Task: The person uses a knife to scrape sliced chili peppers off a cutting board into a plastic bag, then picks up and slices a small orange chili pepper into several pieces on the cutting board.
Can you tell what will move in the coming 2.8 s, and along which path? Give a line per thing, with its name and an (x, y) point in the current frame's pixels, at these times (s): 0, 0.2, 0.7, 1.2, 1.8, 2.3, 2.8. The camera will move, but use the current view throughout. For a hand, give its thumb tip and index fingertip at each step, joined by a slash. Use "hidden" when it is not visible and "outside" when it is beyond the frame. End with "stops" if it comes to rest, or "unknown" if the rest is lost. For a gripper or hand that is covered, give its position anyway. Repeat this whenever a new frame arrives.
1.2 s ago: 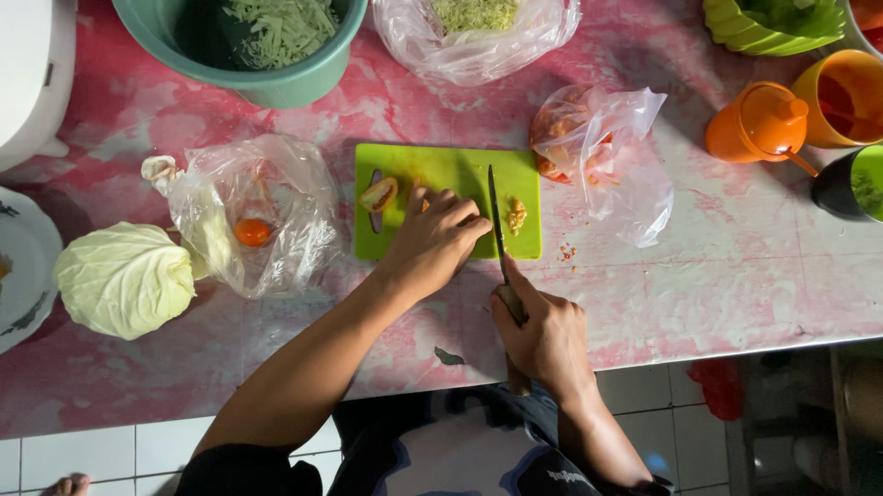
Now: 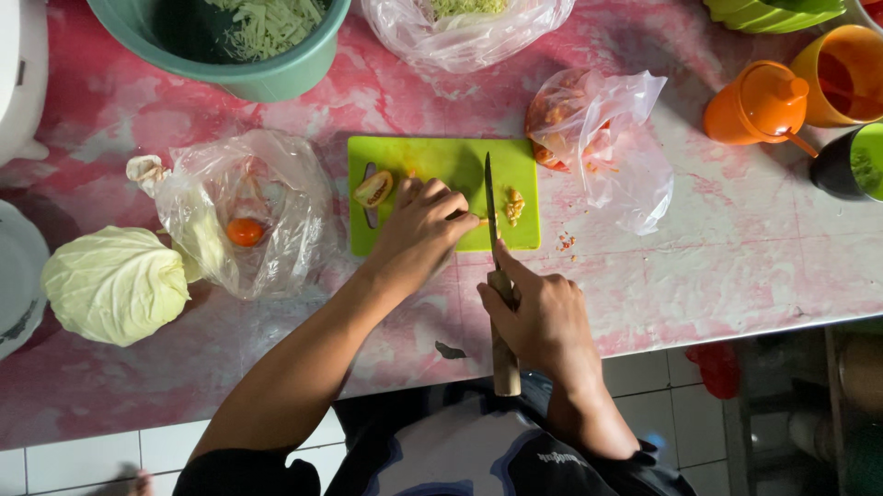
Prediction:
wooden-handled knife: (498, 273) (487, 255) (491, 262) (486, 267) (491, 265) (486, 261) (492, 255)
left hand: (451, 235)/(473, 223) (453, 235)/(470, 227) (452, 232)/(471, 223) (454, 234)/(470, 229) (455, 235)/(473, 222) (464, 233)/(476, 223) (470, 229)/(474, 224)
right hand: (483, 291)/(496, 245) (471, 276)/(487, 228) (478, 284)/(493, 237) (466, 289)/(483, 242) (479, 288)/(491, 241) (470, 285)/(485, 236) (478, 277)/(493, 228)

